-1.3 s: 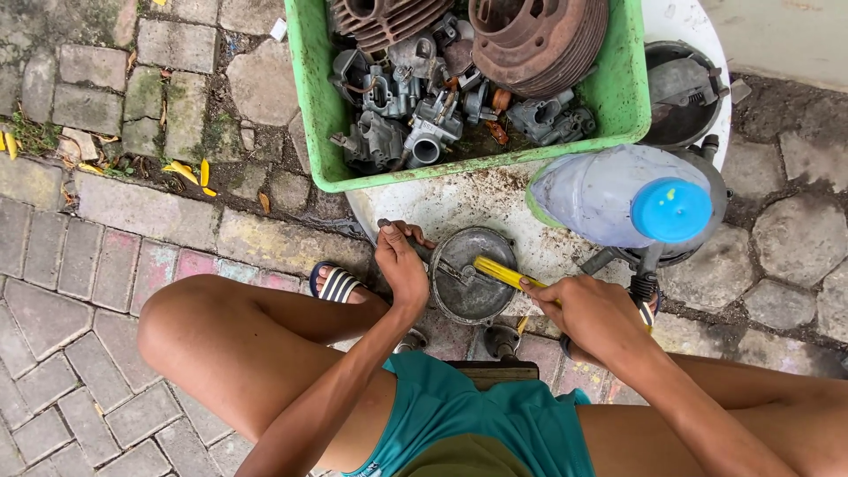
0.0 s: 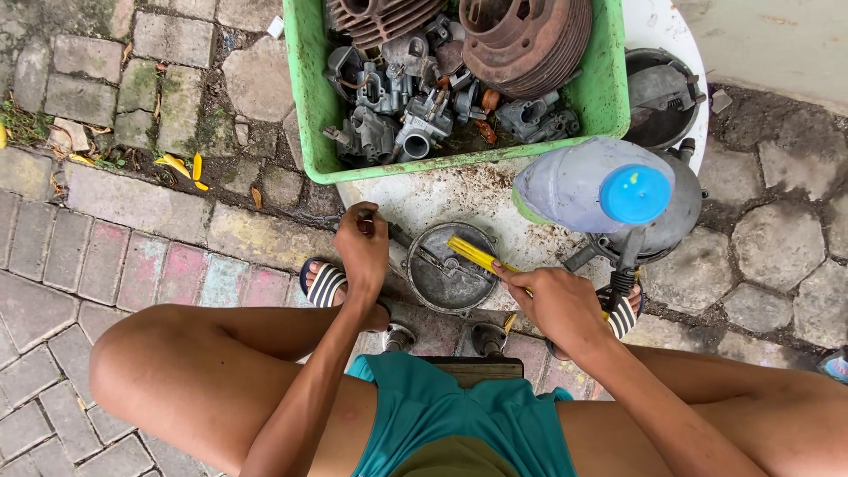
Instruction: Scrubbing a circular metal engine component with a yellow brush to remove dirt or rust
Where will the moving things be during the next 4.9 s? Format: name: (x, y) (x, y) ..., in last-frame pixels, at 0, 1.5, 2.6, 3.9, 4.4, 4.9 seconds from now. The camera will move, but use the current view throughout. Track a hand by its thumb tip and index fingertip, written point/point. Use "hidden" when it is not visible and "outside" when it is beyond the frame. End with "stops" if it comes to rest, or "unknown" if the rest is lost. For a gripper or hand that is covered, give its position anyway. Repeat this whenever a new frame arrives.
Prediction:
yellow wire brush: (501, 269) (510, 263) (535, 263) (510, 285) (506, 262) (495, 269)
round metal engine cover with lever: (452, 266) (454, 274) (481, 268) stops
left hand: (381, 220)/(383, 214) (376, 272)/(397, 255) (434, 293)/(433, 278) (434, 300)/(439, 233) stops
right hand: (517, 292)/(507, 289) (521, 277)/(507, 269) (545, 279)/(531, 266) (509, 307)/(497, 284) (504, 287)/(498, 278) (498, 294)/(493, 291)

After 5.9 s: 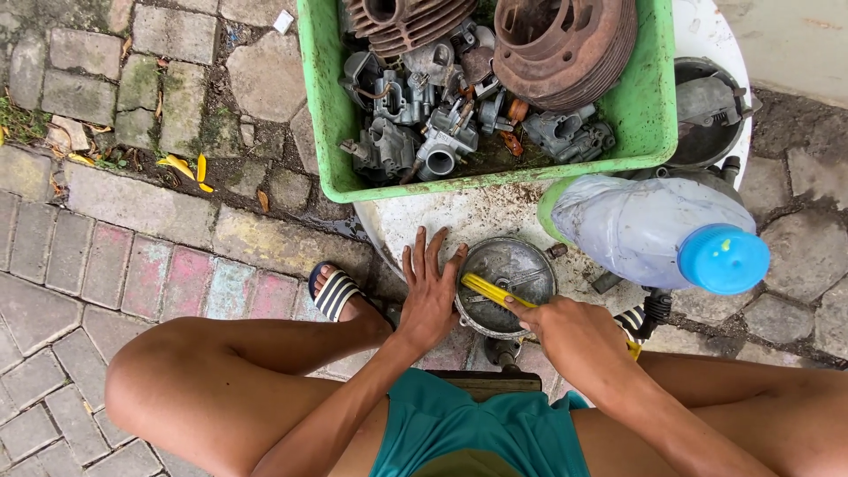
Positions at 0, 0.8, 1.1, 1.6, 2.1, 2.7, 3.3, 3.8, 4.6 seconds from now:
yellow wire brush: (527, 306) (523, 319) (528, 315) (543, 297) (555, 282) (542, 294) (559, 283) (570, 284) (571, 294)
left hand: (451, 314)/(465, 249) (451, 312)/(464, 251) (448, 309)/(463, 248) (451, 314)/(467, 251) (453, 313)/(467, 250) (450, 310)/(464, 252) (447, 308)/(466, 254) (453, 309)/(467, 250) (446, 344)/(411, 301)
right hand: (541, 322)/(516, 312) (543, 328)/(527, 332) (544, 325)/(529, 321) (553, 316)/(528, 306) (563, 304)/(535, 288) (553, 310)/(531, 303) (573, 297)/(542, 287) (584, 301)/(553, 290) (583, 313)/(549, 297)

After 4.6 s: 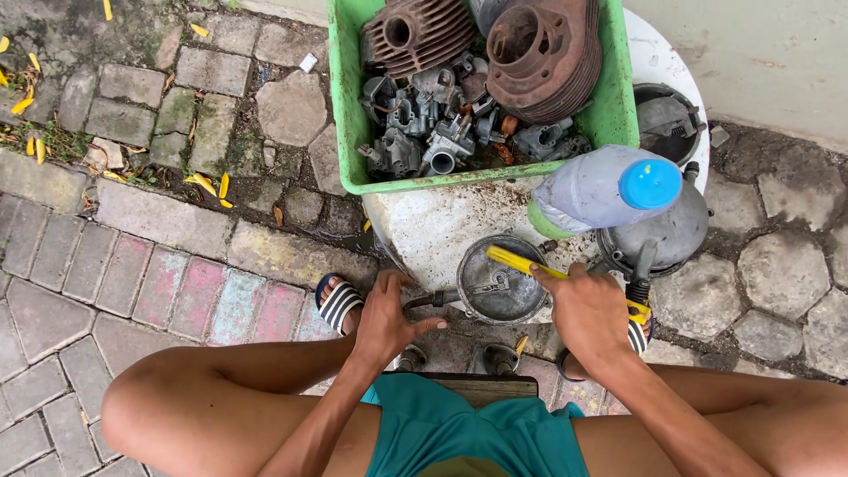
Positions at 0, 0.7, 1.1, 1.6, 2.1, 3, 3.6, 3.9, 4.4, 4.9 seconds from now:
yellow wire brush: (556, 277) (539, 299) (527, 307) (528, 291) (563, 292) (561, 276) (571, 287) (568, 287) (522, 292) (565, 282)
round metal engine cover with lever: (502, 278) (493, 279) (490, 276) (489, 261) (485, 264) (492, 268) (493, 270) (492, 271) (489, 274) (489, 279)
left hand: (445, 329)/(413, 289) (411, 275)/(410, 281) (404, 257)/(404, 249) (410, 229)/(419, 221) (431, 205)/(439, 206) (438, 206)/(447, 206) (436, 211)/(445, 213) (433, 213)/(441, 217) (420, 220)/(430, 226) (426, 241)/(421, 231)
right hand: (568, 292)/(537, 282) (552, 328)/(529, 313) (543, 335)/(526, 318) (546, 321)/(534, 300) (585, 316)/(548, 286) (575, 298)/(545, 263) (591, 304)/(557, 278) (594, 309)/(555, 282) (529, 310)/(510, 290) (580, 301)/(540, 265)

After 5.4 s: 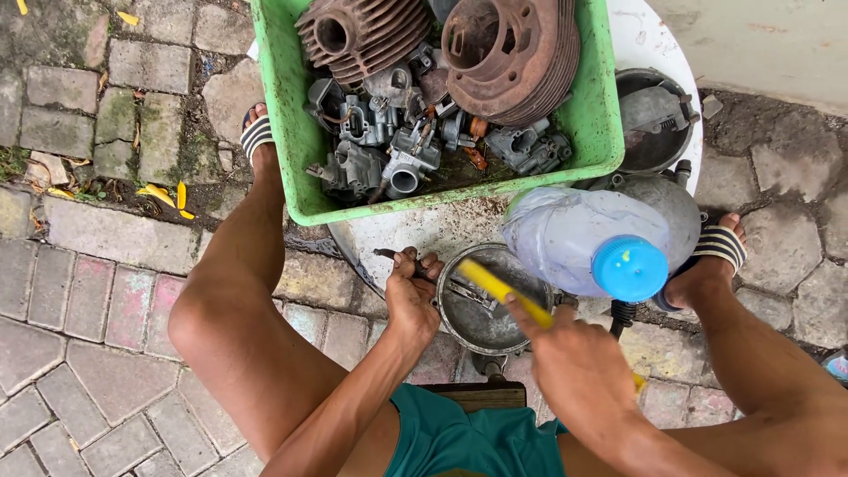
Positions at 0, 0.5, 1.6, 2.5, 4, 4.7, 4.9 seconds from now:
yellow wire brush: (542, 317) (543, 302) (511, 324) (501, 336) (533, 335) (536, 315) (538, 313)
round metal engine cover with lever: (493, 298) (488, 294) (472, 285) (453, 270) (436, 320) (449, 323) (454, 324)
left hand: (419, 265)/(410, 260) (415, 270)/(403, 268) (404, 266)/(387, 268) (383, 252)/(384, 263) (382, 237)/(398, 240) (402, 239)/(415, 245) (402, 239)/(413, 252)
right hand: (546, 335)/(515, 292) (554, 325)/(519, 283) (523, 336)/(494, 321) (516, 349)/(491, 337) (550, 344)/(511, 331) (545, 336)/(511, 300) (549, 331)/(513, 299)

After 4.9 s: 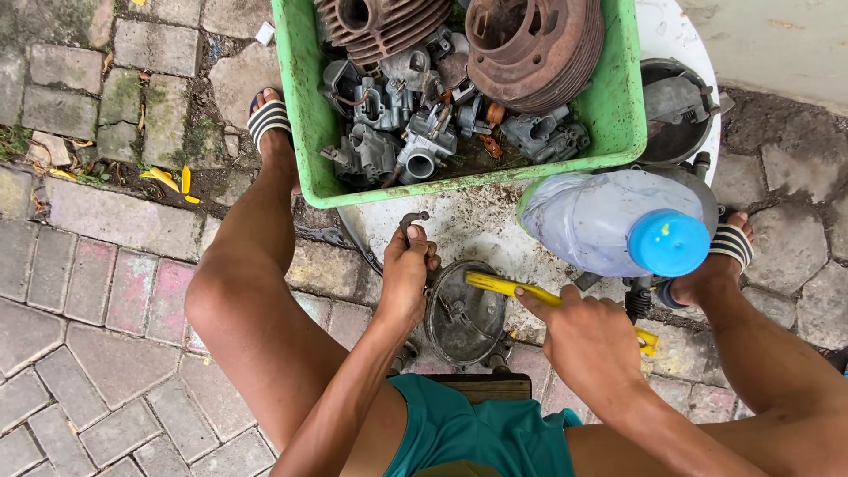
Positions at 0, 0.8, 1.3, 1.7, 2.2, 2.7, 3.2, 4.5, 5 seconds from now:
yellow wire brush: (551, 301) (592, 336) (534, 325) (548, 314) (518, 336) (510, 342) (548, 324) (514, 334) (518, 345)
round metal engine cover with lever: (465, 311) (493, 299) (493, 278) (492, 278) (478, 273) (478, 275) (479, 271) (494, 282) (473, 268)
left hand: (414, 224)/(425, 238) (415, 257)/(407, 257) (408, 258)/(398, 263) (413, 257)/(398, 260) (405, 264)/(385, 260) (413, 257)/(398, 261) (415, 249)/(404, 255) (412, 256)/(405, 257) (400, 264)/(379, 266)
right hand: (563, 319)/(526, 286) (606, 372)/(561, 311) (536, 354)/(507, 300) (544, 352)/(521, 293) (542, 358)/(507, 331) (544, 365)/(496, 336) (570, 352)/(527, 308) (529, 350)/(493, 317) (537, 359)/(506, 332)

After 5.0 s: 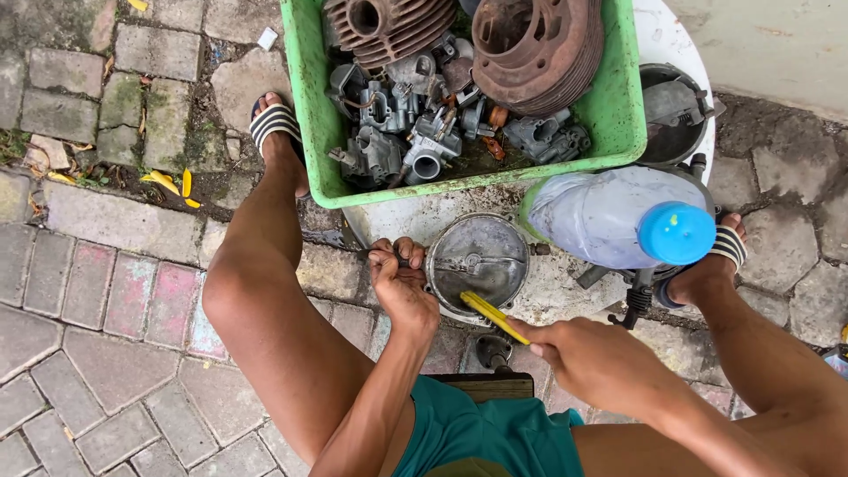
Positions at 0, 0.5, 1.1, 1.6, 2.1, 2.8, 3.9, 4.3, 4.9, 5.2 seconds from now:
yellow wire brush: (525, 338) (525, 334) (519, 331) (543, 310) (525, 305) (583, 289) (559, 288) (579, 318) (575, 298) (568, 286)
round metal engine cover with lever: (478, 265) (478, 268) (472, 261) (470, 257) (473, 256) (482, 297) (489, 301) (489, 299) (487, 300) (482, 297)
left hand: (407, 261)/(387, 263) (409, 257)/(392, 261) (383, 244)/(393, 252) (410, 250)/(393, 250) (399, 258)/(379, 260) (408, 256)/(401, 258) (419, 241)/(424, 245) (413, 238)/(423, 249) (414, 237)/(421, 255) (411, 237)/(417, 243)
right hand: (543, 350)/(512, 326) (544, 348)/(512, 334) (548, 344)/(521, 328) (567, 337)/(525, 297) (543, 338)/(501, 298) (580, 312)/(556, 286) (564, 309)/(540, 284) (593, 338)/(566, 317) (591, 315)/(553, 290) (577, 299)/(547, 278)

